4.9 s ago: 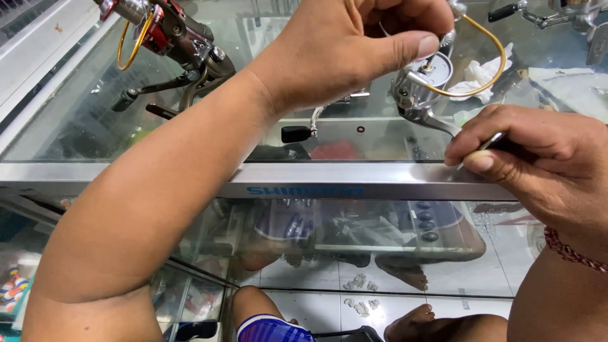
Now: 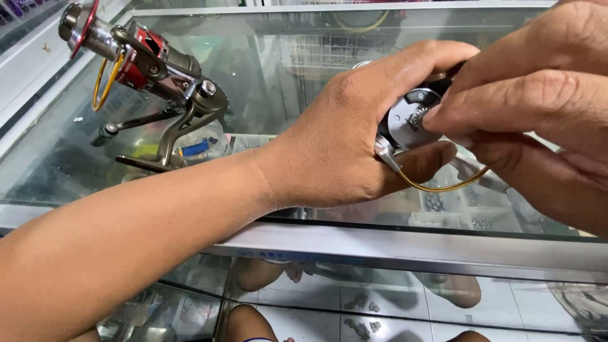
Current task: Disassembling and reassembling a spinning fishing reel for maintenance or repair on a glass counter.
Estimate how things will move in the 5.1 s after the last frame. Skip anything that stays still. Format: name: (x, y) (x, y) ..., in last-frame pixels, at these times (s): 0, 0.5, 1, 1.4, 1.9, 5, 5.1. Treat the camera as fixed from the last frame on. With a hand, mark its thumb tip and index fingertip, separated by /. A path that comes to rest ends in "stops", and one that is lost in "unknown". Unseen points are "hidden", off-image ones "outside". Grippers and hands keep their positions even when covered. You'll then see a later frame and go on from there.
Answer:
silver spinning reel body with gold bail: (418, 123) (426, 127) (401, 70) (372, 42) (345, 33) (394, 75) (394, 76)
silver and gold reel spool: hidden hidden hidden (374, 101) (381, 111) (435, 140) (435, 140)
small dark red washer: hidden hidden (394, 59) (368, 27) hidden (399, 69) (398, 71)
left hand: (461, 154)/(481, 67) (455, 146)/(480, 81) (434, 92)/(422, 66) (416, 49)/(400, 22) (359, 21)/(343, 38) (403, 103)/(419, 44) (404, 103)/(420, 46)

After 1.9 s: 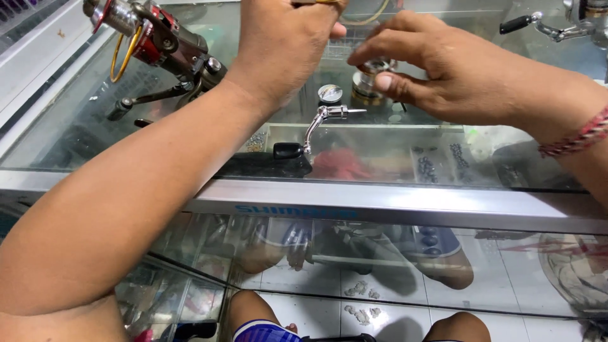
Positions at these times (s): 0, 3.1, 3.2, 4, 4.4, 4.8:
silver spinning reel body with gold bail: (337, 8) (384, 48) (383, 49) (379, 51) (379, 52) (386, 44)
silver and gold reel spool: (371, 82) (421, 108) (421, 108) (421, 108) (438, 104) (441, 28)
left hand: outside/(336, 12) (392, 75)/(405, 17) (393, 75)/(406, 20) (390, 79)/(394, 29) (390, 80)/(391, 43) (404, 68)/(394, 51)
right hand: (374, 83)/(354, 66) (425, 60)/(424, 44) (424, 60)/(423, 47) (419, 120)/(431, 88) (430, 107)/(467, 89) (443, 56)/(419, 43)

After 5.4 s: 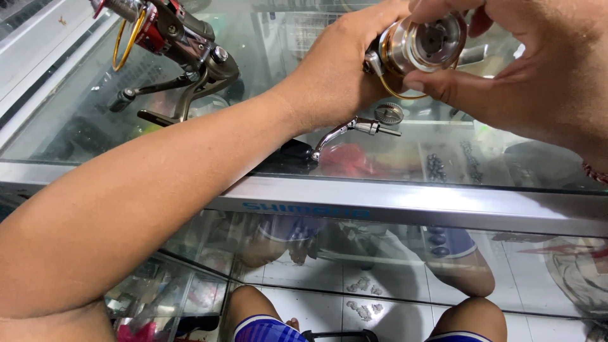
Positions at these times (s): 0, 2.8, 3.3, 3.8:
silver spinning reel body with gold bail: (389, 57) (386, 54) (384, 54) (381, 34)
silver and gold reel spool: (425, 43) hidden hidden (393, 18)
left hand: (429, 74)/(437, 28) (399, 72)/(411, 53) (399, 66)/(418, 38) (379, 59)/(377, 40)

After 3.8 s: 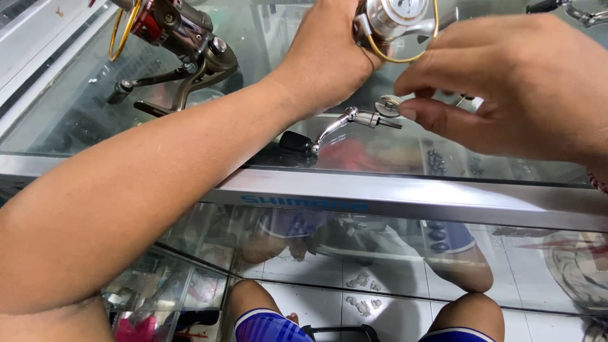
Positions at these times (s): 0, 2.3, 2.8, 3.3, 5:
silver spinning reel body with gold bail: (385, 27) (400, 52) (400, 53) (402, 56) (397, 54)
silver and gold reel spool: (397, 10) (426, 40) stops
round silver drag knob: (390, 105) (452, 29) (451, 31) (450, 33) (458, 25)
left hand: (382, 52)/(381, 32) (423, 78)/(425, 41) (424, 78)/(425, 42) (419, 76)/(429, 42) (409, 76)/(426, 35)
right hand: (408, 87)/(411, 84) (456, 47)/(447, 19) (462, 48)/(446, 19) (459, 29)/(442, 28) (470, 26)/outside

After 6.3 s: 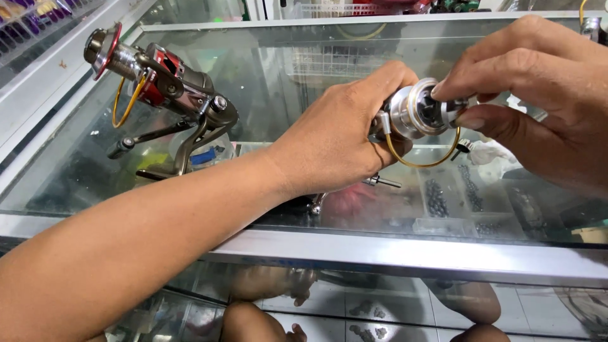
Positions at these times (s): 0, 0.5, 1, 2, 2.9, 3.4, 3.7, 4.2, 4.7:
silver spinning reel body with gold bail: (394, 119) (398, 134) (399, 132) (400, 129) (407, 203) (396, 223) (406, 232) (405, 235) (402, 241)
silver and gold reel spool: (418, 109) (422, 128) (425, 125) (423, 122) (445, 193) (427, 219) (432, 229) (441, 233) (433, 241)
round silver drag knob: (448, 107) (444, 123) (451, 121) (443, 119) hidden hidden hidden (475, 266) (462, 241)
left hand: (401, 145)/(411, 104) (405, 150)/(411, 119) (400, 156)/(419, 121) (414, 151)/(416, 120) (446, 229)/(453, 191) (417, 248)/(451, 212) (433, 260)/(460, 217) (419, 273)/(453, 225) (411, 267)/(451, 229)
right hand: (467, 120)/(444, 82) (456, 124)/(433, 97) (470, 123)/(441, 94) (447, 107)/(431, 100) (503, 181)/(471, 175) (496, 276)/(461, 235) (441, 227)/(512, 216) (528, 290)/(489, 253) (476, 215)/(542, 260)

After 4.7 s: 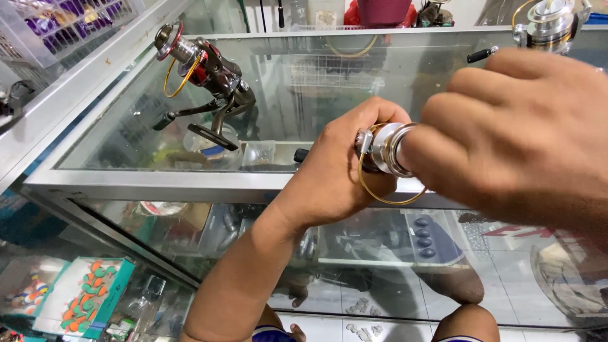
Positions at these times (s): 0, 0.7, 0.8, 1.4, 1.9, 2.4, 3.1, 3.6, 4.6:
silver spinning reel body with gold bail: (375, 152) (377, 151) (375, 139) (385, 130) (416, 109) (413, 110) (416, 110) (418, 110) (428, 106)
silver and gold reel spool: (394, 149) (394, 144) (386, 127) (389, 112) (422, 76) (420, 77) (427, 74) (430, 71) (441, 80)
round silver drag knob: (410, 142) (407, 142) (394, 122) (394, 103) (428, 62) (423, 66) (433, 62) (440, 58) hidden
chrome crank handle with black grip: (301, 155) (301, 155) (301, 155) (301, 155) (301, 155) (359, 133) (361, 120) (367, 121) (358, 124)
left hand: (382, 169)/(404, 139) (404, 171)/(403, 132) (392, 163)/(392, 110) (396, 152)/(383, 84) (350, 118)/(353, 110) (361, 137)/(350, 137) (363, 129)/(353, 122) (367, 131)/(358, 122) (374, 130)/(358, 125)
right hand: (415, 121)/(453, 145) (430, 146)/(429, 117) (482, 137)/(482, 78) (439, 189)/(427, 192) (457, 152)/(444, 164) (450, 147)/(438, 159) (451, 146)/(436, 155) (452, 149)/(435, 158) (438, 172)/(431, 174)

